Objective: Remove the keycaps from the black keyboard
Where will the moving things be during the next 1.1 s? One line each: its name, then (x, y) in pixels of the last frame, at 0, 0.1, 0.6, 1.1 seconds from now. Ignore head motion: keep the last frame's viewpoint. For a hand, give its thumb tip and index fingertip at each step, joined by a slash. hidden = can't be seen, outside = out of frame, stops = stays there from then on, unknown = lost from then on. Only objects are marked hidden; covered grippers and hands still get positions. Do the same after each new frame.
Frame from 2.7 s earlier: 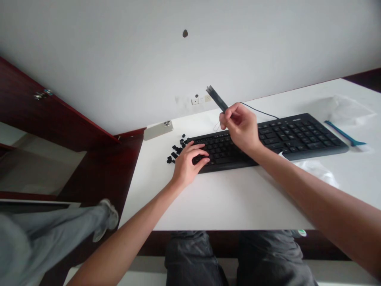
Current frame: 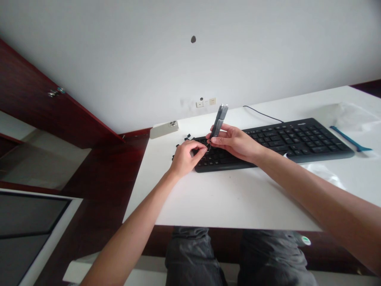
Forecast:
dark gray keycap puller: (218, 124) (223, 126) (228, 134) (233, 140)
black keycap: (208, 148) (193, 147) hidden hidden
left hand: (205, 148)/(207, 151) (201, 146)/(204, 146) (201, 145)/(202, 137) (200, 146)/(201, 137)
right hand: (213, 141)/(212, 132) (213, 141)/(215, 133) (216, 152)/(218, 145) (220, 159)/(224, 157)

